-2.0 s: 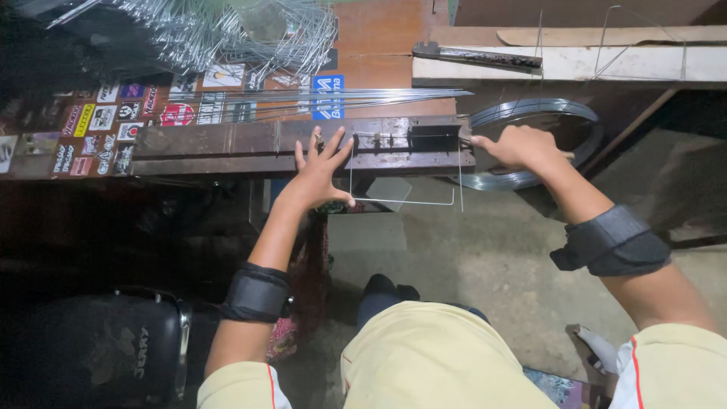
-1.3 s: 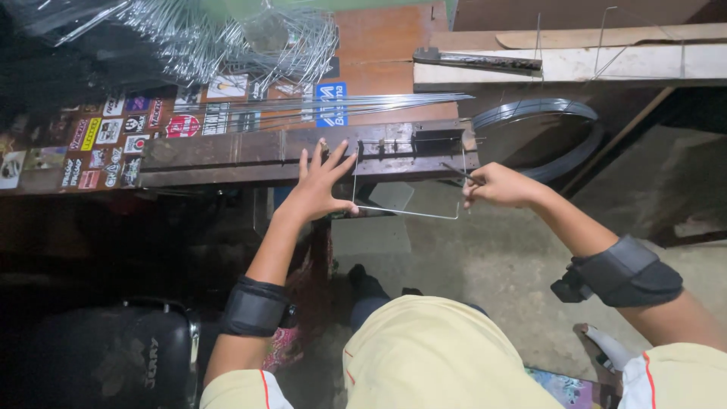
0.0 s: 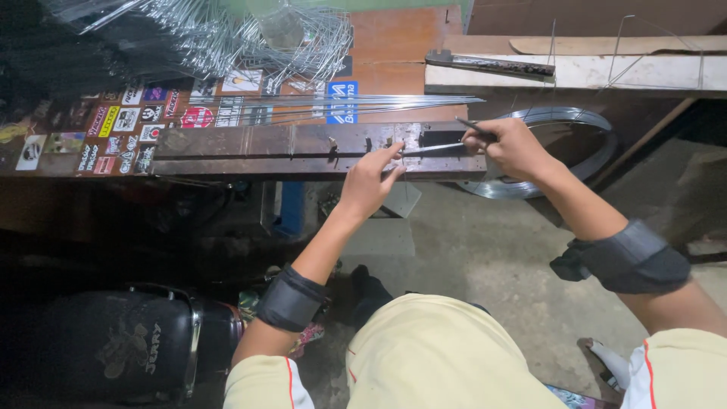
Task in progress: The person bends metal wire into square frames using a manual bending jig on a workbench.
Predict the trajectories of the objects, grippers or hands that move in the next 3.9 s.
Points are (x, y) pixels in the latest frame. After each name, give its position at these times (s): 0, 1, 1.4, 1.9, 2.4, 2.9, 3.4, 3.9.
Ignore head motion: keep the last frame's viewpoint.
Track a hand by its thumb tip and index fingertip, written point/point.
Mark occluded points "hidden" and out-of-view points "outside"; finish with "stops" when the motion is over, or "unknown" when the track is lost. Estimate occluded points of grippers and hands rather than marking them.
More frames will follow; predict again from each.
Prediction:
bent wire square frame: (434, 149) (439, 194) (442, 201) (440, 206) (434, 202) (436, 197) stops
wooden-handled metal bending tool: (488, 135) (491, 129) (494, 134) (500, 160) (483, 155) (494, 137) (538, 118) (512, 93)
left hand: (402, 169)/(401, 143) (404, 150)/(402, 135) (406, 161)/(403, 149) (406, 180)/(399, 149) (401, 179)/(401, 149) stops
right hand: (472, 141)/(469, 141) (478, 137)/(478, 134) (480, 142)/(479, 136) (480, 170)/(486, 162) (462, 164)/(465, 151) (476, 141)/(479, 141) (505, 133)/(530, 130) (489, 127)/(515, 105)

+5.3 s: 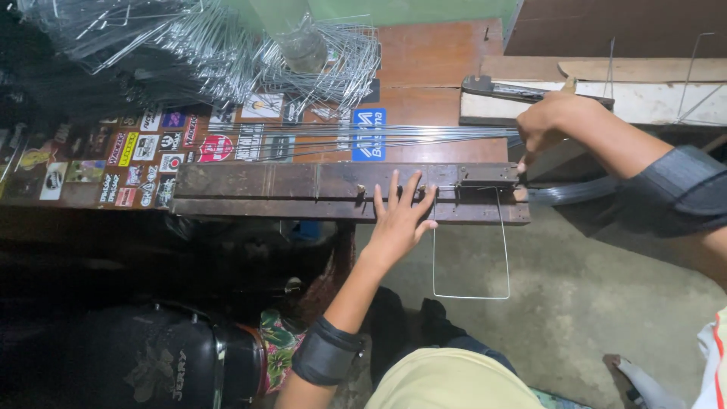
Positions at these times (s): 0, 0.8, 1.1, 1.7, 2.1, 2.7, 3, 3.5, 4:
bent wire square frame: (470, 241) (468, 242) (466, 242) (465, 244) (465, 243) (462, 243) (460, 244) (460, 244) (469, 257)
wooden-handled metal bending tool: (548, 125) (560, 151) (560, 155) (561, 160) (563, 164) (567, 200) (570, 217) (556, 237) (571, 216)
right hand: (524, 173)/(542, 149) (532, 178)/(556, 163) (531, 179)/(563, 168) (532, 181)/(570, 175) (532, 182)/(562, 175) (533, 194)/(572, 205) (532, 200)/(567, 223) (531, 203)/(554, 237) (541, 198)/(567, 226)

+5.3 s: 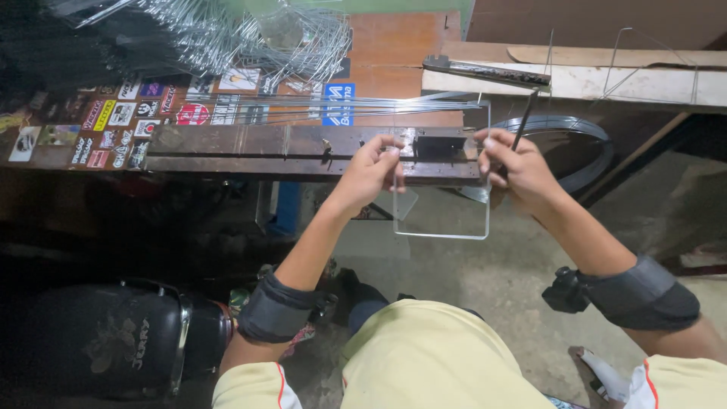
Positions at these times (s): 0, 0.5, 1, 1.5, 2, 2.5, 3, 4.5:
bent wire square frame: (442, 170) (424, 170) (350, 166) (326, 170) (364, 135) (439, 100) (459, 128) (459, 128)
wooden-handled metal bending tool: (513, 145) (489, 134) (449, 103) (379, 129) (398, 122) stops
left hand: (396, 152)/(404, 149) (360, 143)/(370, 142) (284, 145)/(294, 142) (264, 162)/(274, 156) (294, 124)/(304, 118) (372, 86)/(377, 70) (412, 89)/(422, 79) (410, 77)/(419, 90)
right hand: (488, 143)/(477, 142) (466, 139)/(457, 146) (461, 118)/(439, 99) (391, 130)/(381, 122) (428, 107)/(418, 87) (507, 118)/(498, 103) (502, 142)/(493, 116) (513, 138)/(503, 114)

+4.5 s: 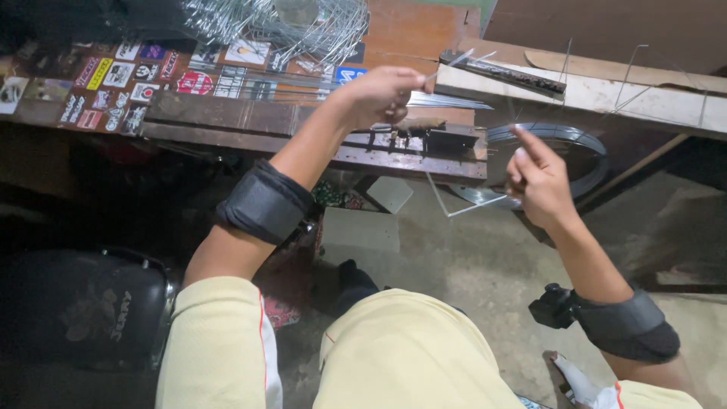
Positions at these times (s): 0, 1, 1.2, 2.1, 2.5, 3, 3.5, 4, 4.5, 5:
bent wire square frame: (466, 136) (460, 135) (450, 141) (459, 126) (461, 131) (453, 149) (451, 169) (443, 142) (445, 129) (451, 133)
left hand: (422, 80)/(429, 94) (406, 87)/(414, 95) (412, 89)/(416, 102) (400, 90)/(408, 100) (398, 103)/(406, 111) (415, 110)/(420, 113) (425, 128)/(438, 118) (397, 99)/(401, 107) (383, 99)/(394, 102) (382, 106)/(396, 111)
right hand: (518, 152)/(510, 127) (510, 156)/(502, 131) (501, 163)/(490, 138) (545, 140)/(536, 119) (537, 146)/(516, 151) (505, 158)/(485, 159) (471, 170)/(458, 177) (503, 155)/(494, 138) (507, 155)/(501, 140) (507, 147)/(493, 136)

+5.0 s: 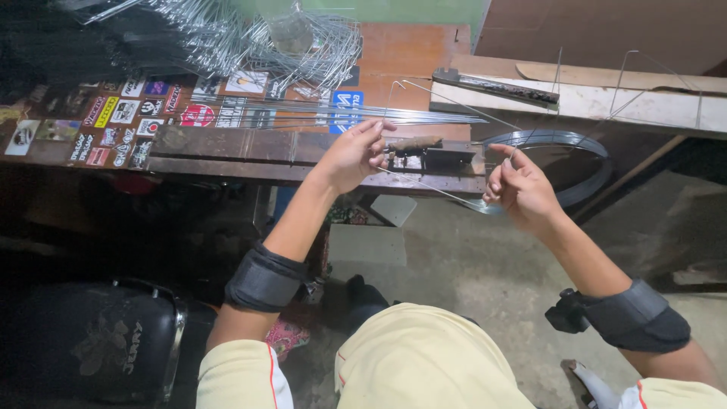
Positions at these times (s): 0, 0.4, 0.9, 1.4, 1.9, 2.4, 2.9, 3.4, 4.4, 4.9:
bent wire square frame: (449, 148) (453, 150) (449, 151) (457, 146) (460, 154) (453, 146) (447, 144) (443, 173) (428, 183) (437, 160)
left hand: (380, 125)/(394, 129) (386, 133)/(393, 141) (384, 133)/(390, 143) (386, 129)/(398, 126) (393, 130)/(392, 148) (375, 129)/(378, 147) (380, 143)/(391, 126) (384, 150)/(393, 129) (378, 148)/(392, 151) (372, 151)/(383, 129)
right hand: (505, 159)/(491, 149) (511, 153)/(495, 139) (509, 156)/(493, 138) (514, 154)/(501, 138) (518, 155)/(504, 135) (509, 157)/(499, 136) (506, 158)/(518, 120) (502, 165)/(484, 160) (494, 181)/(477, 167) (501, 162)/(487, 143)

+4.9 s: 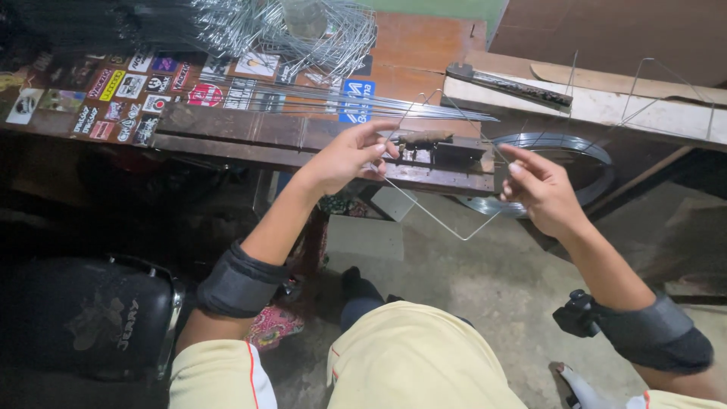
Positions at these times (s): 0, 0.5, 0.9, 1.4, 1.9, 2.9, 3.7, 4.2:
bent wire square frame: (450, 162) (440, 161) (441, 181) (441, 150) (431, 100) outside outside (313, 23)
left hand: (385, 148)/(398, 126) (381, 140)/(391, 127) (387, 144)/(408, 126) (376, 127)/(385, 116) (355, 103)/(360, 86) outside outside outside
right hand: (514, 169)/(502, 149) (512, 173)/(492, 152) (500, 196)/(462, 170) (506, 161)/(504, 122) (501, 154)/(509, 104) outside outside outside

